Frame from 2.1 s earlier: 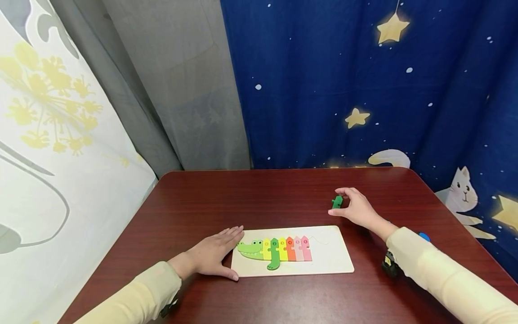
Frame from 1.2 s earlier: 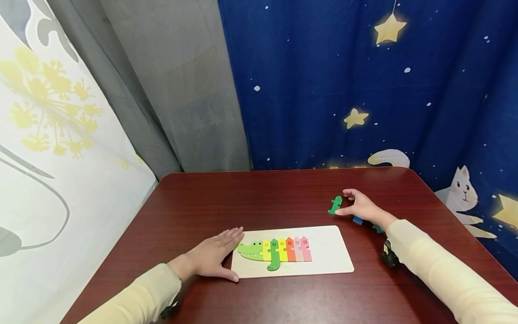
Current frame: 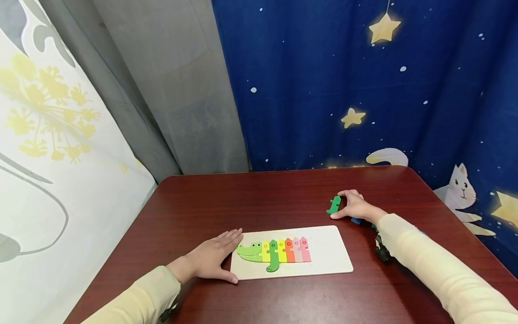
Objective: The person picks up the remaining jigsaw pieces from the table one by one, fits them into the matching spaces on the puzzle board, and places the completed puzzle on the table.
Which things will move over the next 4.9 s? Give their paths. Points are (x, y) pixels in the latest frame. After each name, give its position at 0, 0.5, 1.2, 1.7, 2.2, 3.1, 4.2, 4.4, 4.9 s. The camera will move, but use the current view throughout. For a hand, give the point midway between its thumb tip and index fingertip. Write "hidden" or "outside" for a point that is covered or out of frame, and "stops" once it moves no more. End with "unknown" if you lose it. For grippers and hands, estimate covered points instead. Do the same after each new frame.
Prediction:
right hand: (331, 205) (329, 205) (329, 204) (328, 204) (328, 203) (329, 198) (326, 202) (325, 204) (321, 210)

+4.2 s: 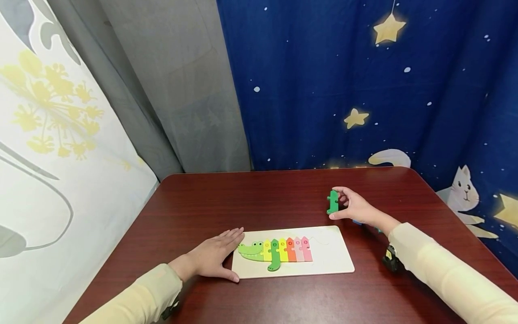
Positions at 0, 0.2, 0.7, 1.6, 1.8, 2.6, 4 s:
dark green crocodile leg puzzle piece: (333, 202) (333, 204) (329, 210) (324, 220) (322, 226) (319, 236) (315, 248)
right hand: (328, 202) (327, 204) (323, 210) (317, 221) (315, 226) (311, 238) (307, 249)

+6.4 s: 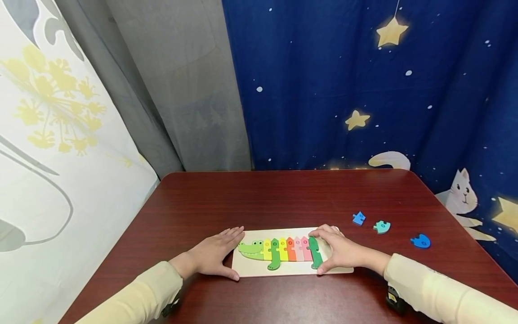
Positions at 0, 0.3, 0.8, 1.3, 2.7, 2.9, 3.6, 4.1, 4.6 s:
right hand: (307, 255) (307, 255) (307, 254) (307, 253) (308, 254) (308, 253) (315, 237) (322, 227) (333, 218)

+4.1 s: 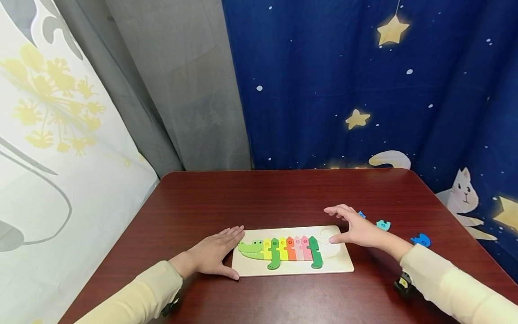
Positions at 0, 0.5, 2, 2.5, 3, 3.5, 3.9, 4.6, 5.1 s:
right hand: (322, 226) (334, 217) (356, 219) (357, 221) (356, 221) (356, 220) (355, 219) (356, 218) (356, 214)

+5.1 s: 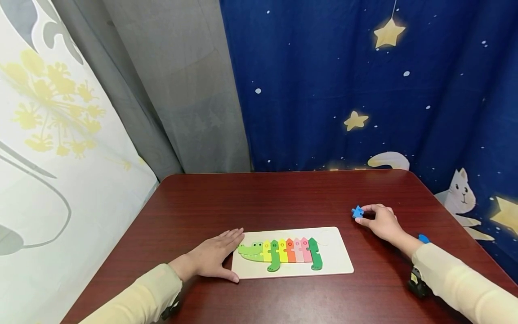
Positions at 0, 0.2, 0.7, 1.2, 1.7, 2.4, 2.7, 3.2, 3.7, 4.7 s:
small light blue puzzle piece: (358, 212) (356, 213) (351, 212) (346, 215) (342, 220) (336, 229) (333, 232) (328, 239) (324, 245) (323, 249)
right hand: (355, 215) (354, 215) (349, 214) (344, 218) (339, 223) (333, 232) (330, 235) (325, 243) (321, 249) (320, 252)

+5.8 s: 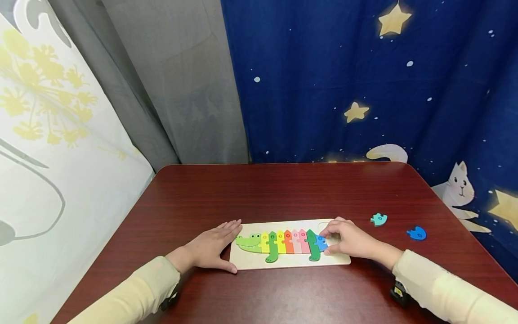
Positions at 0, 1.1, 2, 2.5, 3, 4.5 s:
right hand: (318, 247) (317, 246) (319, 240) (330, 227) (347, 215) (374, 222)

